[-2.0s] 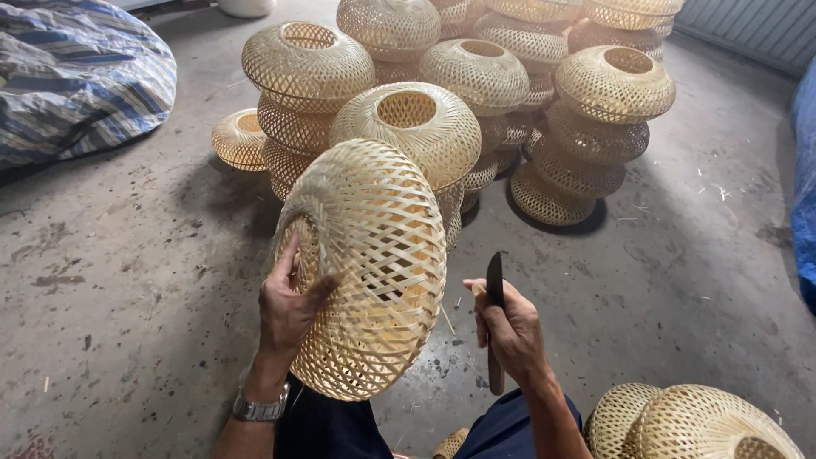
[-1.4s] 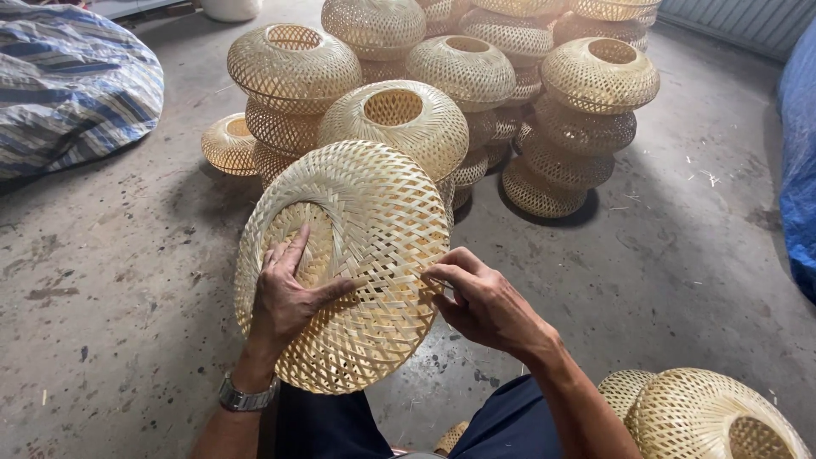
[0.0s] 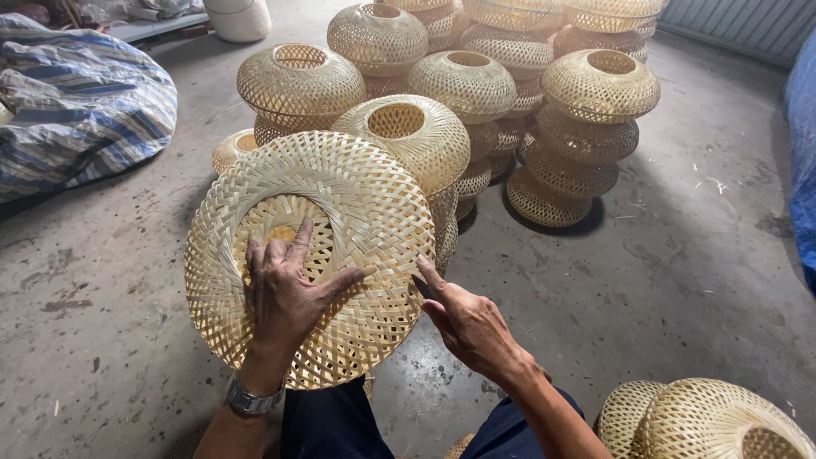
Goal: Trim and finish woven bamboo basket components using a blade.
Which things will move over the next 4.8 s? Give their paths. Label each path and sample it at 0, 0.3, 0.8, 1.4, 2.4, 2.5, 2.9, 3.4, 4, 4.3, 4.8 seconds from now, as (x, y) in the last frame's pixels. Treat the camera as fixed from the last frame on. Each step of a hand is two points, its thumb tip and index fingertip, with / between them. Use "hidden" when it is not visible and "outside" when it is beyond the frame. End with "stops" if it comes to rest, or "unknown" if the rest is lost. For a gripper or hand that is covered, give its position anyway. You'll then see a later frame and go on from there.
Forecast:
round woven bamboo basket: (310, 259) (314, 267) (322, 261) (331, 279) (361, 269) (359, 265) (359, 258) (365, 229) (384, 207) (404, 207) (395, 205)
knife with wooden handle: (465, 323) (498, 334) (521, 356) (510, 330) (468, 328) (462, 321) (462, 309) (468, 341) (487, 362) (504, 354) (486, 361)
left hand: (363, 279)/(303, 222) (362, 282)/(308, 222) (354, 279)/(303, 220) (349, 292)/(313, 227) (347, 260)/(306, 229) (348, 259)/(306, 228) (349, 260)/(307, 218) (337, 246)/(299, 203) (360, 238)/(310, 195) (382, 256)/(340, 207) (391, 266)/(330, 206)
right hand: (425, 305)/(426, 255) (428, 308)/(412, 270) (488, 289)/(494, 261) (433, 320)/(414, 286) (430, 314)/(434, 282) (425, 304)/(430, 273) (421, 301)/(428, 276) (453, 299)/(454, 268) (476, 341)/(459, 334) (506, 317)/(497, 286) (467, 327)/(475, 291)

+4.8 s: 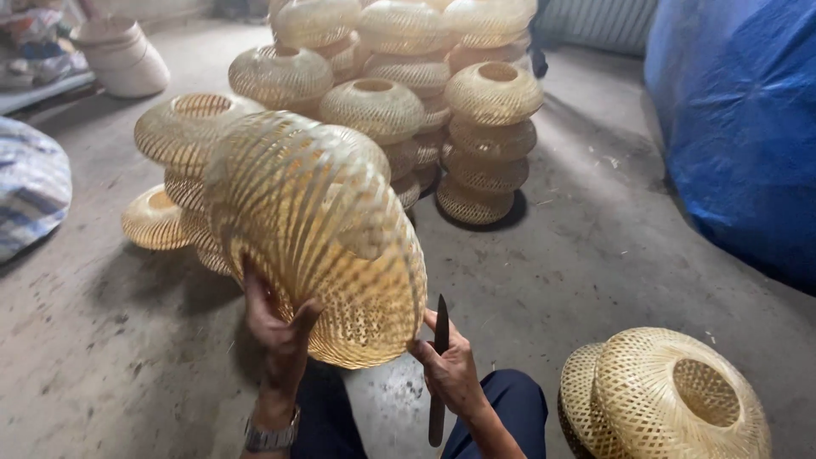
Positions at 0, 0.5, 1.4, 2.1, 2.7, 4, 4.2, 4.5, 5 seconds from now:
round woven bamboo basket: (316, 238) (286, 284) (269, 283) (257, 283) (246, 268) (265, 272) (270, 272) (265, 274) (273, 277)
knife with wooden handle: (439, 370) (428, 342) (424, 324) (402, 321) (415, 329) (398, 317) (396, 316) (396, 306) (401, 300)
left hand: (323, 300)/(249, 253) (276, 280)/(225, 271) (266, 293)/(206, 272) (259, 290)/(194, 272) (247, 295)/(173, 269) (264, 258)/(202, 251) (271, 262)/(205, 250) (277, 265)/(205, 256) (274, 270)/(215, 249)
right hand: (413, 342)/(415, 304) (402, 318)/(398, 299) (385, 304)/(382, 275) (361, 310)/(348, 263) (390, 305)/(397, 256) (359, 314)/(360, 275) (353, 314)/(353, 282) (359, 295)/(358, 261) (356, 313)/(364, 275)

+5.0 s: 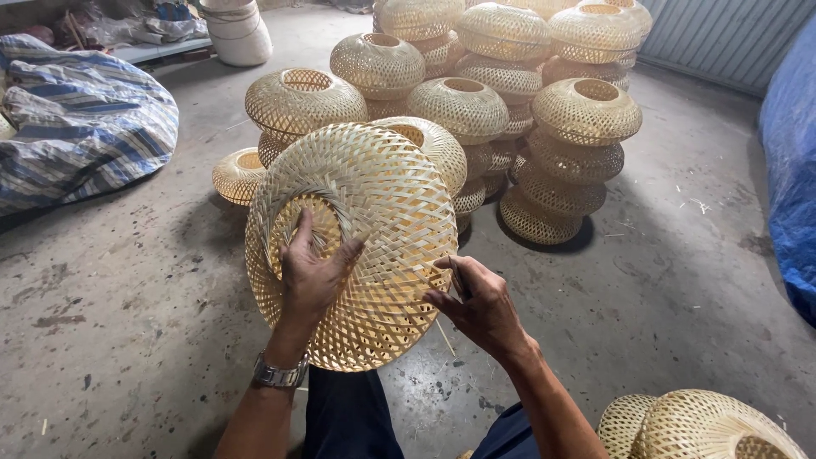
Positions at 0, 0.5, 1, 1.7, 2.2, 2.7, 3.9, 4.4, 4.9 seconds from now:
round woven bamboo basket: (352, 246) (364, 252) (360, 255) (350, 264) (351, 268) (339, 265) (332, 267) (347, 268) (351, 266)
knife with wooden handle: (468, 293) (477, 294) (472, 305) (458, 314) (442, 322) (469, 343) (506, 372) (477, 348) (467, 345)
left hand: (357, 240)/(307, 210) (355, 251)/(313, 217) (365, 261)/(312, 221) (376, 269)/(314, 226) (383, 272)/(322, 228) (372, 279)/(303, 242) (348, 279)/(283, 245) (331, 278)/(291, 245) (346, 287)/(290, 250)
right hand: (423, 296)/(437, 262) (431, 306)/(447, 261) (427, 324)/(437, 273) (412, 328)/(426, 285) (402, 331)/(412, 300) (445, 318)/(453, 280) (491, 297)/(496, 274) (451, 297)/(451, 277) (435, 293)/(435, 264)

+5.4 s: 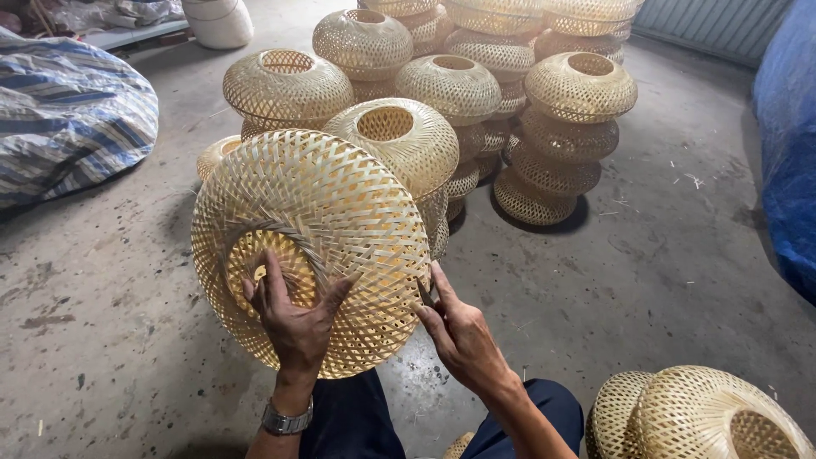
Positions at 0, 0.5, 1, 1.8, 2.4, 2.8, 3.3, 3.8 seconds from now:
round woven bamboo basket: (311, 252) (302, 248) (298, 258) (303, 266) (289, 261) (297, 266) (291, 268) (302, 266)
knife with wooden handle: (456, 342) (457, 351) (453, 357) (478, 336) (446, 341) (445, 327) (476, 320) (447, 327)
left hand: (353, 286)/(264, 253) (354, 295)/(259, 257) (359, 296)/(262, 266) (345, 293)/(259, 256) (354, 296)/(259, 259) (359, 295)/(274, 254) (350, 292)/(273, 239) (357, 293)/(281, 237)
right hand: (422, 306)/(435, 260) (421, 299)/(434, 251) (421, 285)/(423, 254) (448, 290)/(456, 249) (399, 286)/(410, 239) (408, 280)/(409, 246) (441, 284)/(448, 241) (408, 303)/(414, 249)

